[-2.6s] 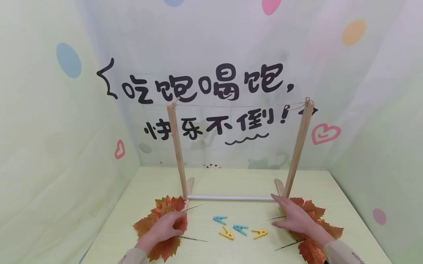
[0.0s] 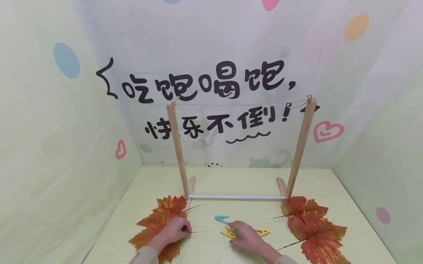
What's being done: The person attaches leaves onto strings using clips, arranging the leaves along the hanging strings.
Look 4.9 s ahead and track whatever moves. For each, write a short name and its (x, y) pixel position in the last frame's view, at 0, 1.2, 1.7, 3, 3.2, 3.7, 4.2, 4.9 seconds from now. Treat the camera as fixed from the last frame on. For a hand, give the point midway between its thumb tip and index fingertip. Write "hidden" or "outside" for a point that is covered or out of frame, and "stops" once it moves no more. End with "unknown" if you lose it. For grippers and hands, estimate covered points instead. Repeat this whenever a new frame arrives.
red-orange leaf: (156, 242) (157, 239) (166, 232) (182, 202) (187, 197) (196, 184) (201, 167) (201, 154)
yellow clothespin: (228, 233) (227, 231) (231, 219) (235, 173) (235, 168) (233, 155) (232, 144) (226, 130)
left hand: (185, 233) (182, 227) (183, 215) (192, 175) (193, 170) (197, 159) (196, 142) (193, 122)
right hand: (222, 231) (217, 230) (220, 218) (226, 174) (226, 168) (225, 156) (224, 145) (219, 130)

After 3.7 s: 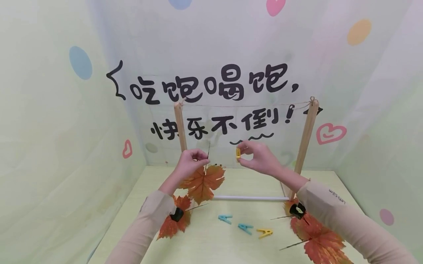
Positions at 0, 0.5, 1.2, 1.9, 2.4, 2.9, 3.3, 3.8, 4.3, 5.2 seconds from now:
red-orange leaf: (203, 181) (207, 165) (208, 152) (208, 152) (208, 153) (207, 153) (208, 151) stops
yellow clothespin: (238, 154) (236, 144) (231, 130) (227, 108) (221, 101) (213, 100) (211, 100) (209, 99) stops
left hand: (202, 159) (202, 142) (199, 123) stops
right hand: (230, 155) (229, 145) (225, 130) (221, 107) (217, 99) (211, 96) (208, 96) stops

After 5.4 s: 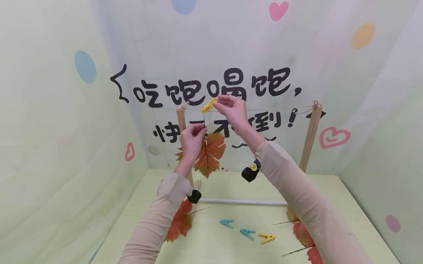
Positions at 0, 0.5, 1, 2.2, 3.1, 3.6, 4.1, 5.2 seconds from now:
red-orange leaf: (180, 221) (180, 221) (180, 221) (180, 221) (180, 221) (180, 221) (180, 221) (175, 212)
left hand: (199, 126) (199, 128) (198, 130) (193, 163) (187, 190) (189, 201) (190, 207) (190, 209)
right hand: (209, 101) (217, 103) (225, 121) (235, 162) (230, 198) (226, 208) (225, 215) (226, 216)

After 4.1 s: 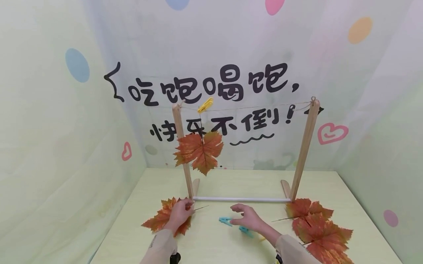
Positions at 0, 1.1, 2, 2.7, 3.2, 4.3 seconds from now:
red-orange leaf: (167, 217) (168, 216) (177, 225) (184, 227) (191, 224) (201, 215)
blue clothespin: (225, 221) (225, 221) (226, 220) (227, 221) (232, 217) (241, 193)
left hand: (188, 206) (189, 208) (190, 207) (192, 203) (196, 199) (204, 188)
right hand: (223, 213) (225, 215) (222, 219) (224, 221) (229, 217) (239, 193)

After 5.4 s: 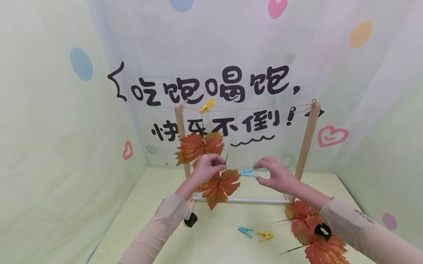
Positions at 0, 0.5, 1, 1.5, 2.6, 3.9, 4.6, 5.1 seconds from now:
red-orange leaf: (219, 186) (222, 171) (222, 157) (225, 155) (228, 153) (228, 150) stops
blue clothespin: (249, 173) (249, 164) (248, 160) (245, 151) (246, 110) (234, 104) (231, 107) (231, 107)
left hand: (219, 165) (220, 147) (217, 131) (219, 126) stops
right hand: (247, 173) (248, 165) (247, 161) (245, 150) (242, 108) (232, 101) stops

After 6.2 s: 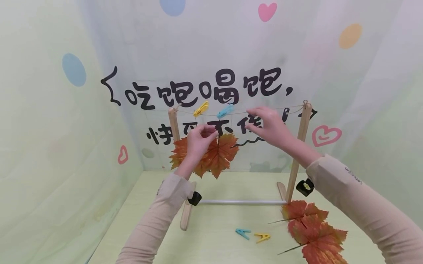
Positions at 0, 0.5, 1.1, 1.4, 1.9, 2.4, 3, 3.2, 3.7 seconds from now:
left hand: (210, 131) (215, 142) (224, 159) (228, 166) (239, 176) (259, 192) (278, 212) (283, 218) (285, 232)
right hand: (238, 119) (242, 145) (259, 175) (267, 184) (276, 190) (281, 195) (290, 202) (291, 204) (294, 209)

